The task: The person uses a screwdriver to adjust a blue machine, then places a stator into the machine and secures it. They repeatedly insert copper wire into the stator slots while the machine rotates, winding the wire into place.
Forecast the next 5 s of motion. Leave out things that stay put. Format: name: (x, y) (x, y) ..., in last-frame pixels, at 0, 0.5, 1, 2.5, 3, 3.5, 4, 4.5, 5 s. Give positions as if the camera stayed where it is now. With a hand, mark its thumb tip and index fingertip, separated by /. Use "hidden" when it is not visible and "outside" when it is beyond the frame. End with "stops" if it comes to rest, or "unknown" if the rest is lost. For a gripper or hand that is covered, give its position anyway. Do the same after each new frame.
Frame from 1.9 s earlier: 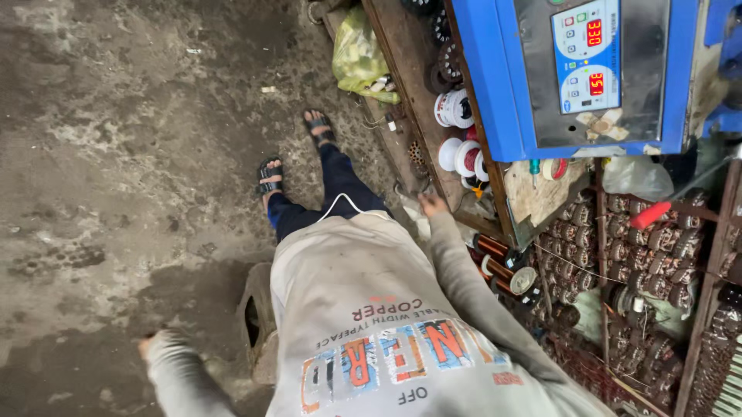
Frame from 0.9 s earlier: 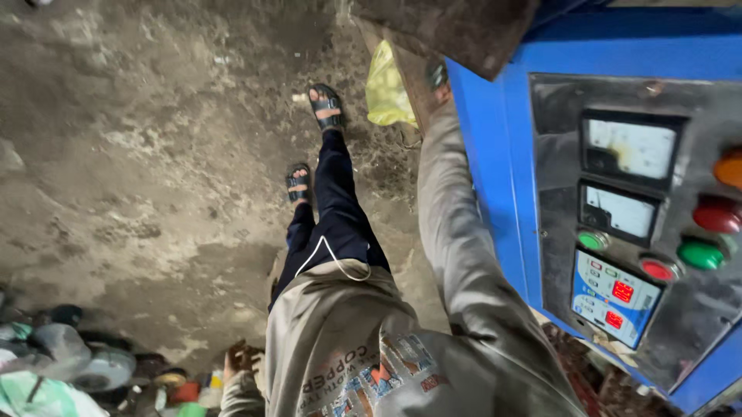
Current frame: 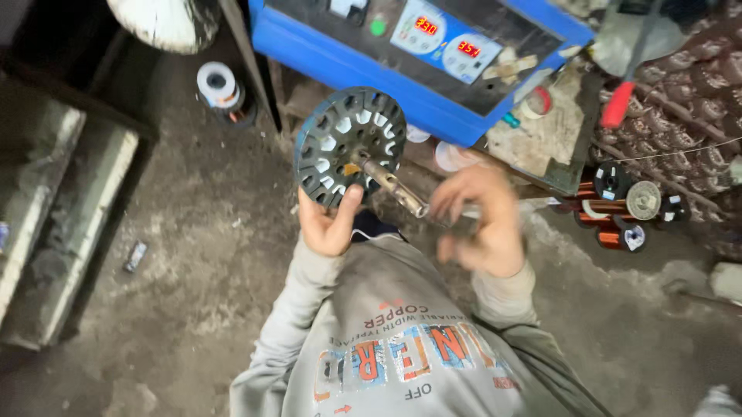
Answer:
round slotted stator with shaft: (351, 148) (732, 124) outside outside outside outside outside outside outside
chrome handwheel: hidden hidden outside (578, 38) (599, 33) (556, 34) (575, 7) (557, 6) outside
left hand: (357, 190)/(331, 157) (557, 150)/(581, 81) (666, 75)/(638, 20) outside outside outside outside outside outside
right hand: (484, 187)/(458, 148) (619, 125)/(616, 105) outside outside outside outside outside outside outside

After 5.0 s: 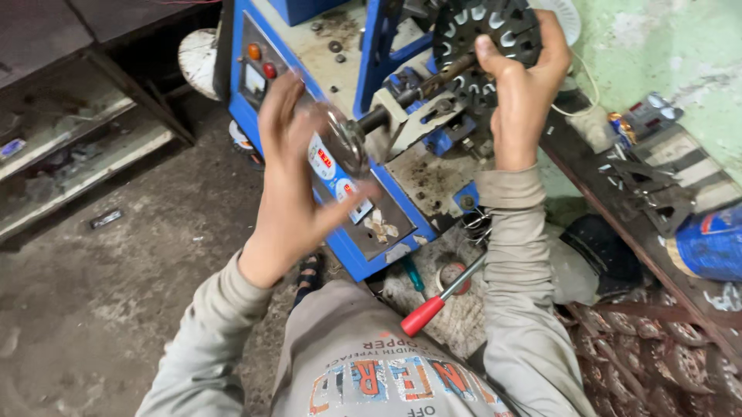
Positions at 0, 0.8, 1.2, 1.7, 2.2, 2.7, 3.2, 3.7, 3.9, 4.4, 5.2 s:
round slotted stator with shaft: (486, 46) (489, 39) (489, 36) (493, 33) (499, 33) (504, 33) (504, 44) (508, 45) (498, 44) (492, 53) (495, 28)
chrome handwheel: (342, 140) (326, 128) (343, 122) (348, 112) (372, 107) (341, 125) (371, 132) (369, 122) (361, 131) (359, 138) (350, 137)
left hand: (372, 173)/(335, 106) (365, 175)/(362, 153) (372, 165)/(374, 114) (382, 151)/(382, 99) (400, 149)/(398, 99) (383, 162)/(396, 125) (381, 159)/(420, 160) (374, 156)/(416, 158) (402, 143)/(368, 86) (396, 148)/(363, 97) outside
right hand: (478, 42)/outside (483, 38)/(532, 15) (486, 34)/(538, 16) (496, 37)/(553, 16) unknown

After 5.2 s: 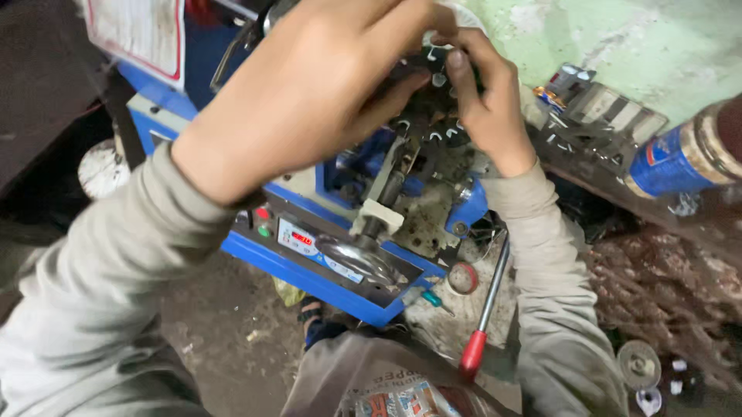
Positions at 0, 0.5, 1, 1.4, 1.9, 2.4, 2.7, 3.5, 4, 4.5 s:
round slotted stator with shaft: (435, 98) (428, 124) (435, 129) (430, 122) (434, 122) (428, 112) (430, 112) (425, 119) (421, 112) (417, 116)
metal lever with red handle: (482, 324) (482, 324) (485, 330) (498, 328) (508, 328) (535, 325) (545, 314) (608, 216) (612, 188) (607, 132)
left hand: (400, 103)/(416, 53) (428, 72)/(447, 51) (414, 74)/(430, 60) (403, 76)/(426, 54) (402, 77)/(424, 51) (416, 59)/(415, 46) (416, 58)/(416, 48) (422, 66)/(421, 64) (422, 49)/(416, 39) (423, 54)/(414, 45)
right hand: (450, 57)/(442, 40) (525, 310)/(521, 304) (561, 387)/(526, 329) outside/(567, 367) (570, 405)/(562, 394) outside/(617, 414) outside/(640, 413) (725, 197)/(699, 207) (701, 120)/(678, 139) (690, 25)/(673, 51)

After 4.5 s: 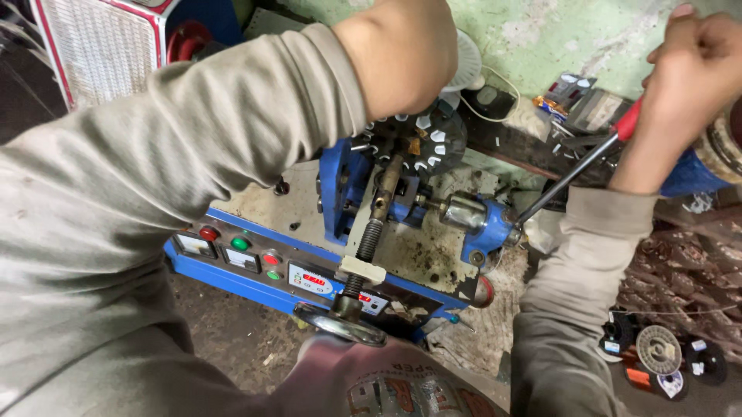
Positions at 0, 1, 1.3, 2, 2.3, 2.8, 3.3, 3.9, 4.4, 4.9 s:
round slotted stator with shaft: (409, 137) (399, 172) stops
metal lever with red handle: (609, 141) (564, 130) (540, 190) stops
left hand: (409, 75)/(399, 67) (305, 165)/(291, 154) (304, 138)/(306, 130) (318, 113)/(317, 110) (316, 107)/(313, 102) (325, 116)/(318, 114) (315, 218)/(304, 201) outside outside (282, 280)/(276, 274)
right hand: (684, 16)/(668, 43) (616, 13)/(621, 28) (561, 60)/(561, 71) (357, 149)/(354, 125) (369, 107)/(368, 115) (395, 91)/(400, 103) (569, 179)/(571, 159) (456, 190)/(455, 196) (452, 198)/(455, 201) (449, 193)/(454, 208)

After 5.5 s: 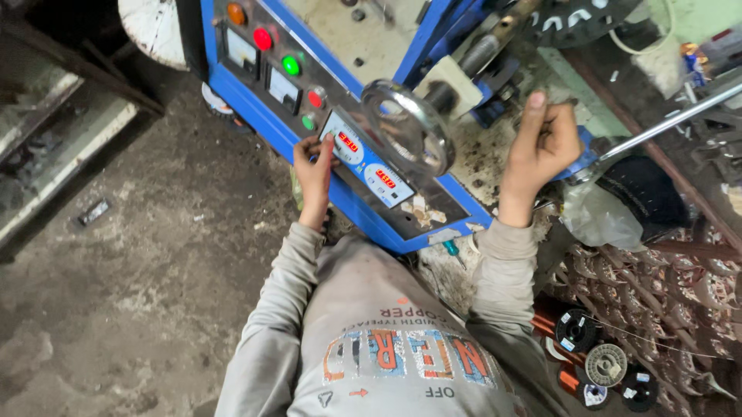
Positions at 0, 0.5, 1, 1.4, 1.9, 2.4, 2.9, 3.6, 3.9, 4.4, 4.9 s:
left hand: (327, 138)/(317, 138) (419, 184)/(421, 179) (503, 33)/(524, 32) (499, 38)/outside (493, 32)/(511, 8) outside (493, 10)/outside (485, 11)/outside (477, 38)/(498, 30) outside (456, 40)/(479, 29)
right hand: (539, 98)/(530, 130) (514, 176)/(503, 200) (514, 167)/(505, 186) (567, 25)/outside (583, 80)/(616, 88) outside (520, 82)/(551, 68) outside (501, 79)/(514, 62) outside (492, 71)/(512, 67)

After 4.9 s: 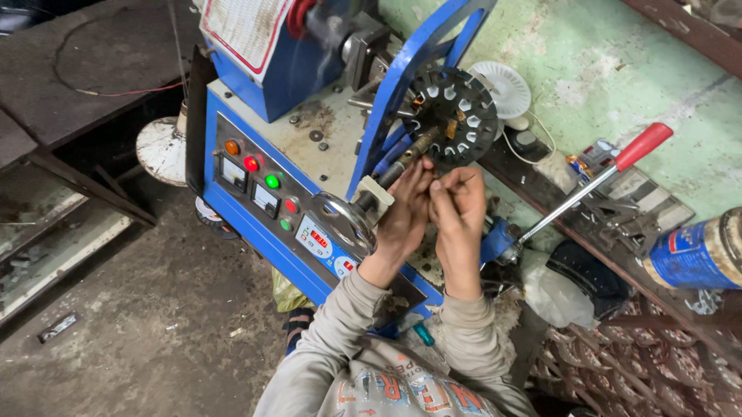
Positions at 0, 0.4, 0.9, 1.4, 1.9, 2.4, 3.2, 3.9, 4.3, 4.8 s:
round slotted stator with shaft: (448, 117) (448, 117) (448, 117) (448, 117) (448, 117) (448, 117) (458, 107) (461, 112) (475, 103) (471, 103)
left hand: (411, 167)/(426, 159) (417, 179)/(430, 182) (442, 244)/(442, 232) (353, 319)/(354, 287) (454, 231)/(454, 224) (450, 236)/(447, 229) (439, 165)/(423, 134) (429, 154)/(421, 132) (465, 255)/(497, 242) (442, 384)/(500, 386)
right hand: (436, 187)/(449, 184) (416, 225)/(428, 212) (445, 241)/(446, 217) (420, 251)/(424, 243) (433, 255)/(434, 232) (434, 256)/(434, 242) (453, 76)/(467, 75) (460, 77)/(473, 74) stops

